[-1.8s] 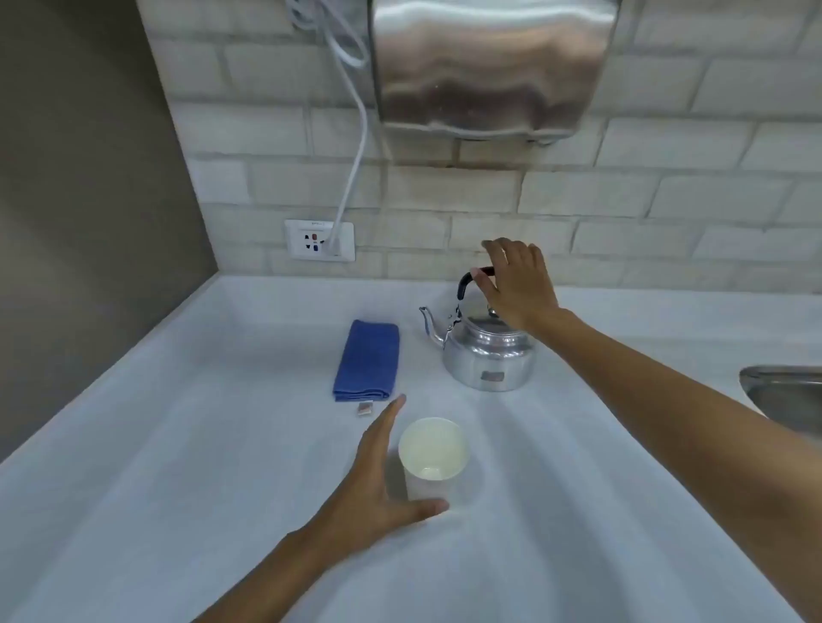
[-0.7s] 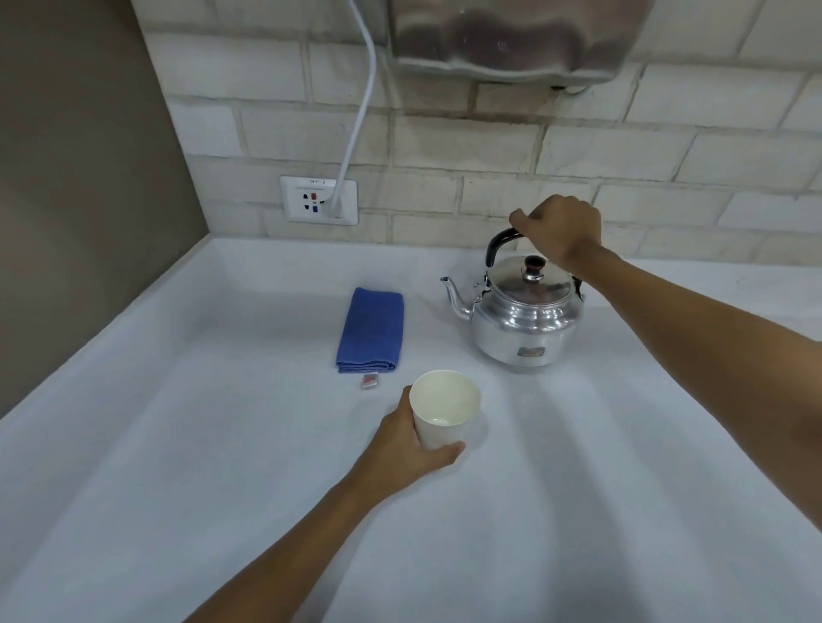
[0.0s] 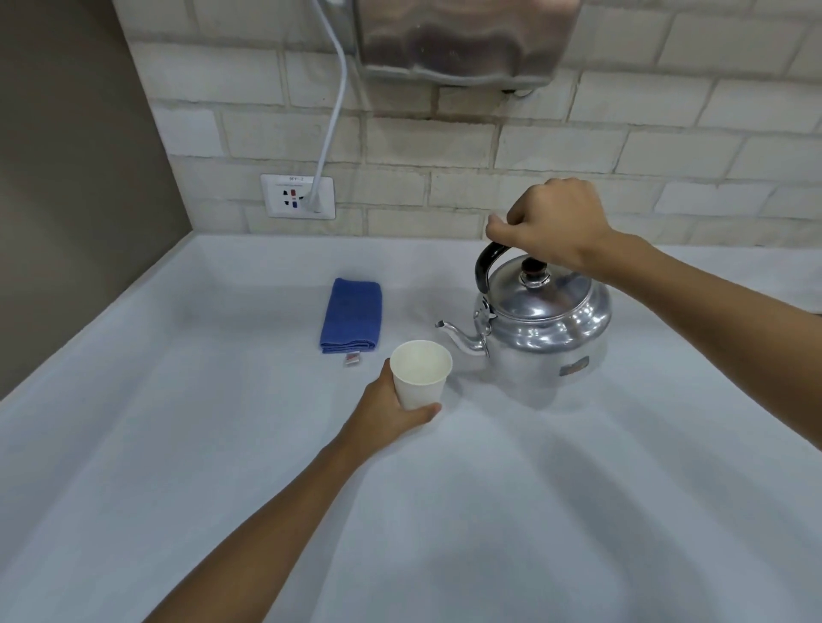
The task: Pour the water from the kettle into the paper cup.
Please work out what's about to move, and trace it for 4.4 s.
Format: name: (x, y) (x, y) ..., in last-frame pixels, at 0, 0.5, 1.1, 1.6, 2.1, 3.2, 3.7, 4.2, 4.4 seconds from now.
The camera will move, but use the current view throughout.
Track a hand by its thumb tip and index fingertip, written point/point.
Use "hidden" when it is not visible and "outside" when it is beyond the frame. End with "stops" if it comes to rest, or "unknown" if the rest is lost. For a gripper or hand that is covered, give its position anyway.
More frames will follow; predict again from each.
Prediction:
silver kettle with black handle: (542, 324) (547, 326) (553, 318) (564, 317) (566, 315) (570, 307) (577, 306) stops
right hand: (496, 218)/(544, 228) (471, 224)/(522, 233) (465, 217)/(519, 227) (476, 216)/(532, 222) (477, 215)/(531, 220) (479, 207)/(534, 212) (483, 204)/(538, 212) stops

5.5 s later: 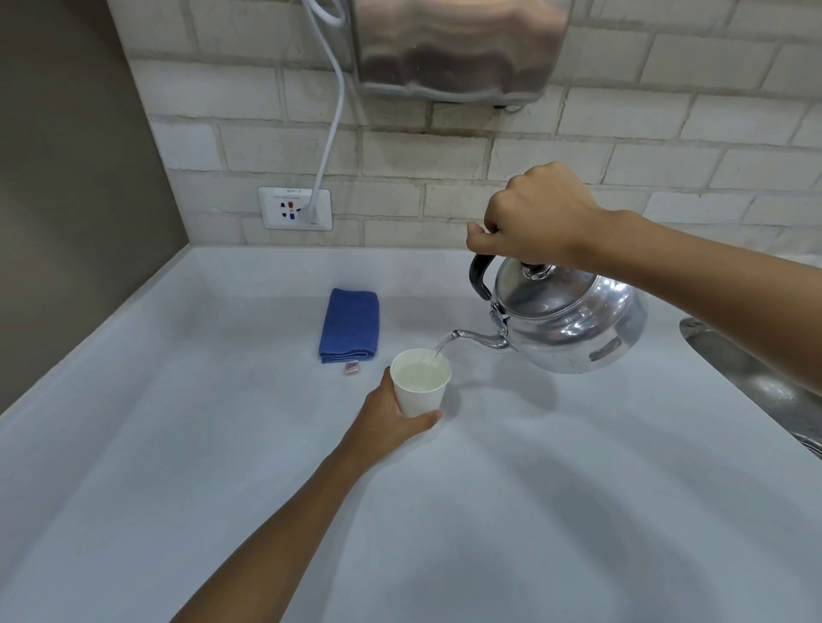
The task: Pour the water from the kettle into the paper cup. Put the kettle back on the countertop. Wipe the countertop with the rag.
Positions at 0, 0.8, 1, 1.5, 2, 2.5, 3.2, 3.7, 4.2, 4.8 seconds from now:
silver kettle with black handle: (568, 315) (539, 340) (514, 322) (472, 302) stops
folded blue rag: (349, 325) (349, 325) (349, 325) (349, 325) (349, 325) (349, 325) (352, 329) (378, 362) (371, 353) (323, 403)
left hand: (443, 413)/(412, 364) (443, 414)/(414, 368) (444, 415)/(417, 369) (444, 412)/(418, 369) (445, 413)/(418, 367) (368, 427)/(361, 360) (359, 311)/(347, 294) (393, 349)/(400, 325) (381, 335)/(376, 314) (340, 380)/(336, 352)
right hand: (475, 220)/(528, 224) (509, 231)/(545, 253) (506, 221)/(536, 239) (473, 218)/(493, 234) (460, 218)/(483, 248) (487, 351)/(503, 333) (478, 380)/(499, 352) stops

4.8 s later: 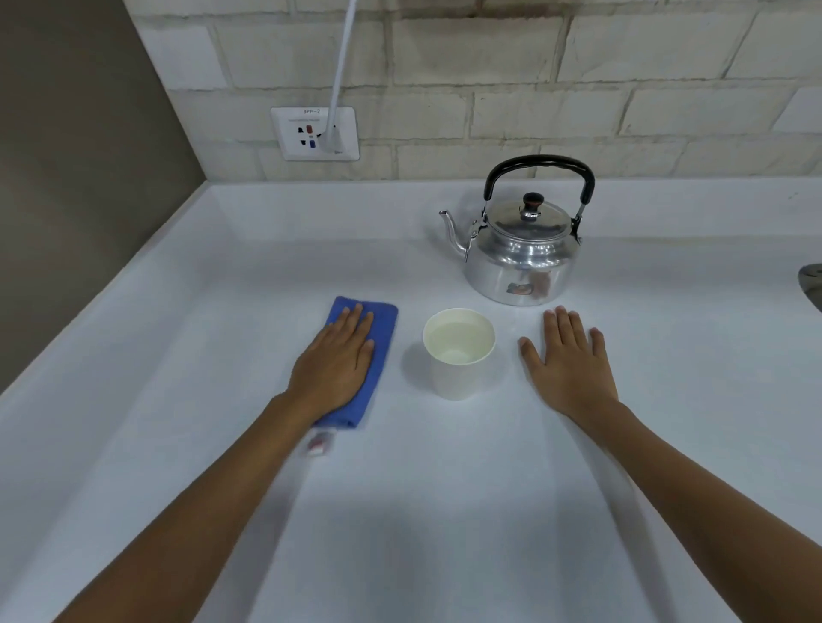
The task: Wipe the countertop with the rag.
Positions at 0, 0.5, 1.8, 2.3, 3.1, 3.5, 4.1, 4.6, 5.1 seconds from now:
folded blue rag: (352, 362) (341, 455) (449, 524) (447, 516) (567, 434) (583, 376) (499, 349) (594, 348) (586, 418)
left hand: (370, 338)/(366, 305) (365, 429)/(364, 379) (423, 434)/(400, 375) (351, 390)/(335, 352) stops
right hand: (526, 342)/(553, 311) (527, 343)/(553, 312) (548, 352)/(561, 330) (394, 489)/(423, 423) (535, 414)/(546, 364) (550, 358)/(563, 322) (465, 341)/(449, 307) (575, 334)/(573, 302) (564, 401)/(561, 355)

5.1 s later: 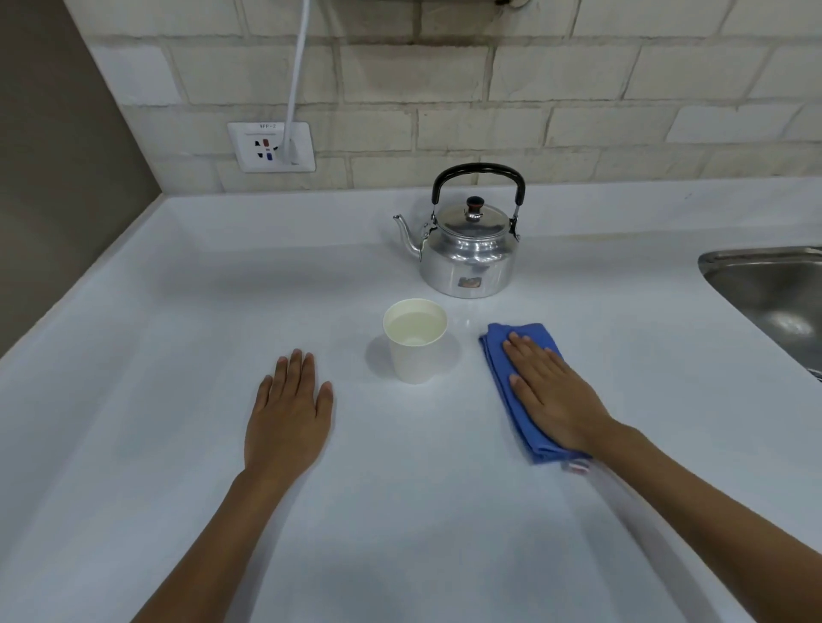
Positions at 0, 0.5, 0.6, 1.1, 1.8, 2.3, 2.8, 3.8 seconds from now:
folded blue rag: (532, 390) (495, 439) (498, 437) (498, 439) (310, 453) (315, 439) (347, 384) (345, 281)
left hand: (321, 385)/(301, 349) (318, 385)/(299, 354) (329, 385)/(311, 356) (517, 405)/(495, 361) (333, 414)/(317, 368) (337, 405)/(327, 361) (370, 363)/(373, 326) (366, 268)/(362, 247)
right hand: (512, 375)/(507, 336) (480, 390)/(478, 350) (515, 344)/(510, 313) (519, 332)/(513, 308) stops

